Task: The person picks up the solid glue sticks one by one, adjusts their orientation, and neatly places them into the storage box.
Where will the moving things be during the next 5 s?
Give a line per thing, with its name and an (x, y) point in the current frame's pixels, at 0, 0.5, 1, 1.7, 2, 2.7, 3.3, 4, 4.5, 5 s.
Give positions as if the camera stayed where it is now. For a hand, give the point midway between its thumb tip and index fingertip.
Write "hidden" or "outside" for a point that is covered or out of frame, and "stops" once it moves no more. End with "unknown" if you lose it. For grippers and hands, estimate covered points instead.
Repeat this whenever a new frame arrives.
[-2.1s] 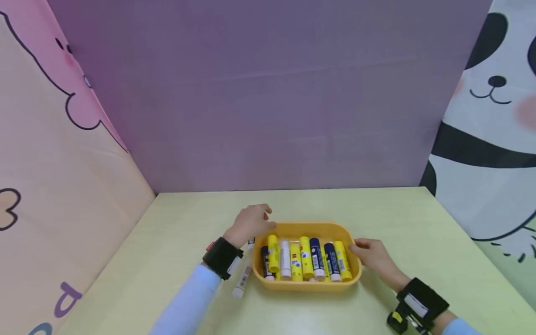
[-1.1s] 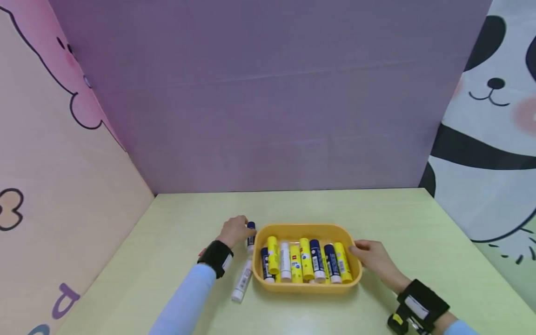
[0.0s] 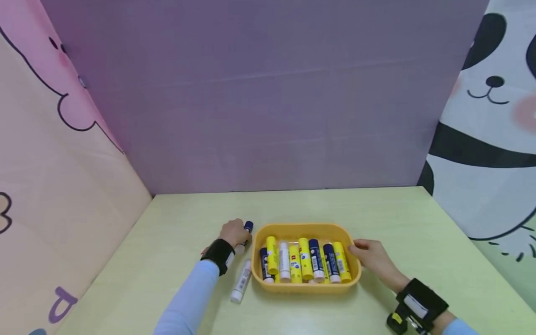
navy blue glue stick: (245, 236) (242, 237) (241, 238) (245, 228) (260, 230) (290, 243) (318, 249) (328, 253) stops
left hand: (247, 237) (245, 238) (244, 238) (250, 228) (266, 229) (296, 241) (325, 246) (331, 244) (327, 243) (317, 242)

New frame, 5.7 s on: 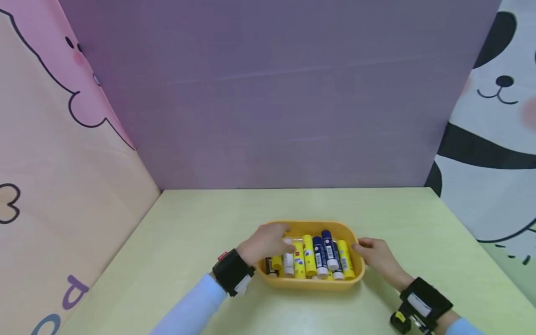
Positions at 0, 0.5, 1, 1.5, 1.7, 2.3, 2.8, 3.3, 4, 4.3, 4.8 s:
white glue stick: (246, 277) (246, 277) (246, 277) (246, 277) (246, 277) (246, 274) (246, 272) (246, 271) (242, 267) (237, 263) (239, 253)
left hand: (295, 239) (270, 245) (259, 255) (254, 264) (253, 267) (252, 269) (249, 274) (247, 271) (245, 267) (243, 261) (247, 250)

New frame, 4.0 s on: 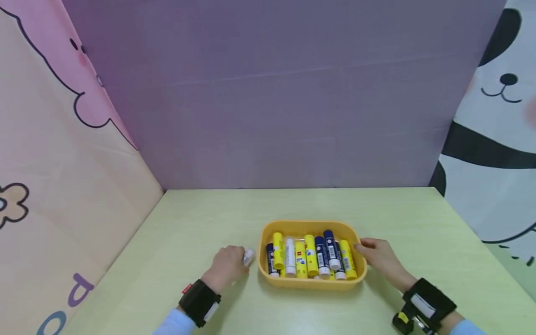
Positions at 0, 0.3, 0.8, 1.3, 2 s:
white glue stick: (244, 266) (239, 262) (241, 252) (265, 246) (280, 251)
left hand: (248, 266) (246, 261) (249, 250) (272, 242) (288, 243)

